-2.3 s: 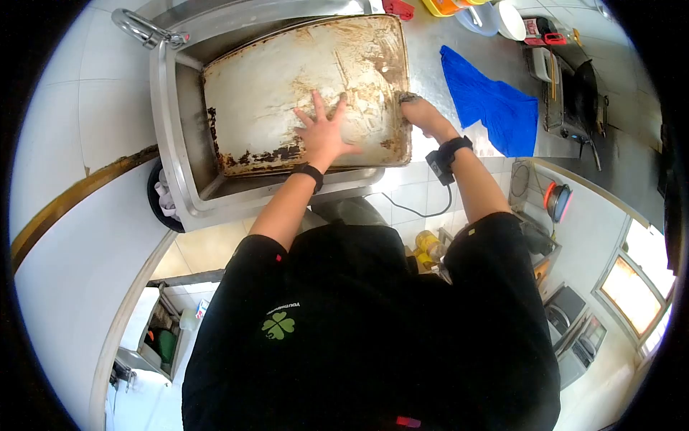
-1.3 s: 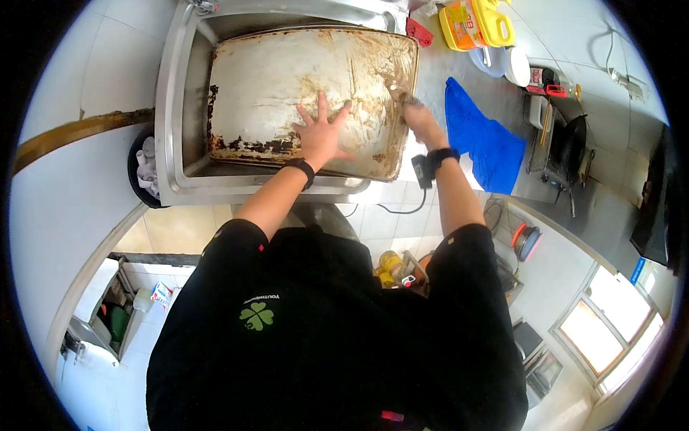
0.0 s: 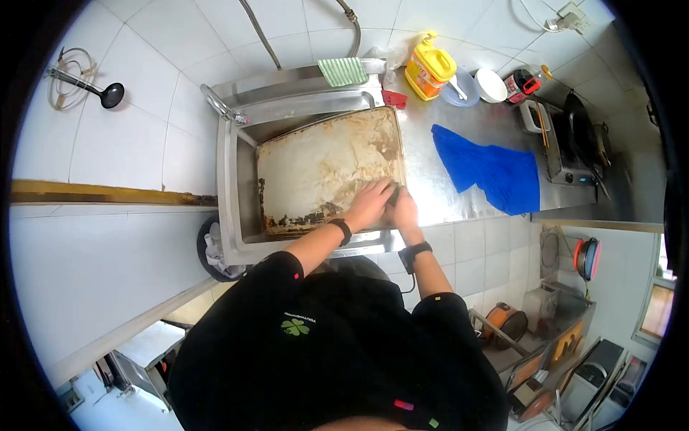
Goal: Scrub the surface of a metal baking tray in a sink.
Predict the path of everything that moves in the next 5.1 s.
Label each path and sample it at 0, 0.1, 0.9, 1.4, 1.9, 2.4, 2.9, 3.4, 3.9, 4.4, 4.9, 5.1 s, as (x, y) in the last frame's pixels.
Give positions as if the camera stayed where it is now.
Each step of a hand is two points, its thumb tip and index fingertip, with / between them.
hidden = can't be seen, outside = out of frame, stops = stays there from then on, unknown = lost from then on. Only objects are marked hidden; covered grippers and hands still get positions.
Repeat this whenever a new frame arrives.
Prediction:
steel wool scrubber: (394, 194) (395, 200) (377, 168) (371, 151) (366, 148) (335, 154) (325, 160) (327, 167) (341, 169) (390, 171) (393, 184) (393, 204)
left hand: (387, 201)/(400, 183) (390, 202)/(403, 187) (380, 172)/(376, 165) (381, 164)/(377, 158) (372, 157)/(365, 152) (345, 164)/(339, 163) (333, 164)/(327, 165) (335, 175)/(329, 174) (343, 176)/(336, 174) (396, 178)/(388, 172) (398, 197)/(392, 188) (396, 215)/(393, 206)
right hand: (394, 201)/(403, 191) (398, 202)/(402, 190) (407, 194)/(412, 188) (404, 189)/(409, 200) (405, 188)/(408, 200) (404, 189)/(407, 199) (404, 189)/(408, 198) (404, 188)/(407, 197) (406, 190)/(407, 197) (410, 187)/(409, 202) stops

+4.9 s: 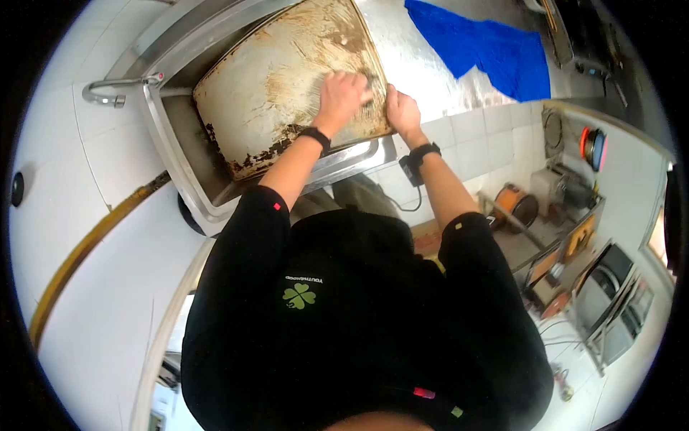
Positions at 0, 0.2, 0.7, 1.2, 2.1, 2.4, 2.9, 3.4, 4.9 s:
steel wool scrubber: (365, 84) (371, 110) (366, 109) (376, 101) (366, 111) (364, 116) (366, 113) (367, 106) (381, 98)
left hand: (376, 98)/(365, 89) (378, 122)/(371, 112) (378, 120)/(364, 115) (384, 112)/(369, 109) (373, 120)/(362, 118) (372, 122)/(363, 119) (375, 122)/(366, 117) (375, 115)/(365, 111) (385, 105)/(376, 102)

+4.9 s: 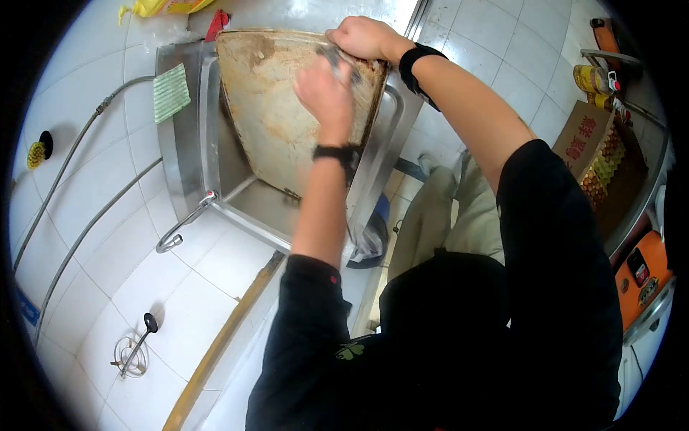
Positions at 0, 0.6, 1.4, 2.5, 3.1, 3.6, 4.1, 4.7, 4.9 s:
steel wool scrubber: (334, 58) (350, 82) (342, 87) (288, 65) (328, 52) (330, 53) (349, 56) (353, 60) (337, 41)
left hand: (347, 57)/(336, 65) (365, 79)/(353, 83) (354, 80)/(341, 87) (302, 63)/(296, 70) (345, 48)/(329, 60) (347, 49)/(334, 63) (362, 49)/(347, 63) (375, 58)/(356, 72) (356, 38)/(342, 49)
right hand: (336, 29)/(349, 43) (336, 30)/(352, 45) (337, 31)/(349, 41) (336, 29)/(349, 43) (336, 29)/(343, 32) (349, 19)/(364, 38) (344, 17)/(360, 39) stops

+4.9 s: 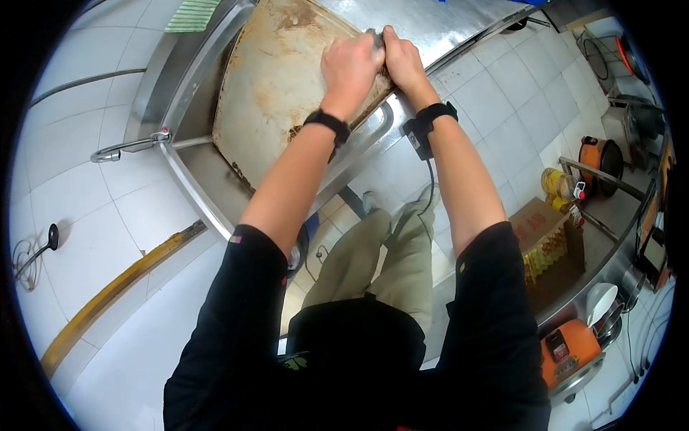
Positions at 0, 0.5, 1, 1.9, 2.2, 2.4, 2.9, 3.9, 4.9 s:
steel wool scrubber: (375, 41) (372, 60) (374, 73) (378, 75) (377, 74) (375, 54) (370, 32) (365, 69) (376, 50)
left hand: (392, 48)/(373, 50) (393, 60)/(368, 62) (390, 82)/(372, 78) (394, 85)/(372, 85) (393, 69)/(370, 69) (398, 72)/(374, 69) (389, 35)/(361, 33) (367, 60)/(348, 60) (389, 69)/(370, 63)

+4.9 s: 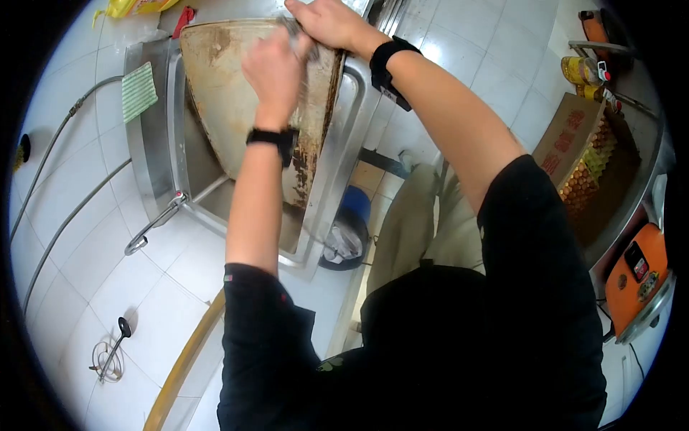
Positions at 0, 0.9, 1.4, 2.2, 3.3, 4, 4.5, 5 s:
steel wool scrubber: (295, 31) (311, 46) (320, 48) (324, 22) (318, 34) (320, 20) (327, 33) (284, 21)
left hand: (321, 40)/(299, 47) (329, 37)/(308, 44) (337, 57)/(315, 65) (345, 27)/(319, 32) (338, 36)/(312, 48) (334, 20)/(311, 28) (339, 37)/(325, 41) (300, 9)/(276, 27)
right hand: (291, 6)/(308, 27) (290, 6)/(308, 30) outside/(309, 30) outside/(308, 19) outside/(316, 13) outside/(315, 23) outside/(318, 9) (322, 23)/(319, 9)

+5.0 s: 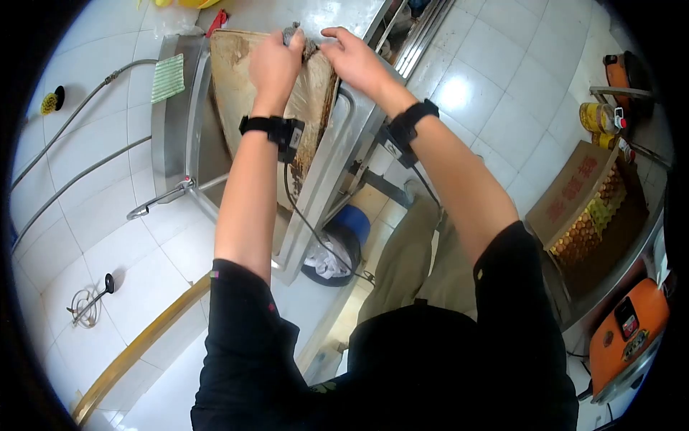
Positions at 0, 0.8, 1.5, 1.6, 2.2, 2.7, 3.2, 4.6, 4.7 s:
steel wool scrubber: (295, 38) (301, 65) (315, 34) (313, 40) (324, 51) (324, 49) (315, 43) (252, 33) (253, 31)
left hand: (308, 28)/(289, 42) (335, 100)/(285, 50) (337, 105)/(287, 47) (336, 104)/(288, 47) (329, 102)/(287, 46) stops
right hand: (324, 43)/(328, 29) (310, 73)/(297, 51) (311, 36)/(317, 9) (307, 43)/(313, 21) (318, 49)/(332, 37) (328, 47)/(330, 37) (317, 43)/(317, 32) (252, 32)/(257, 21) (252, 33)/(257, 21)

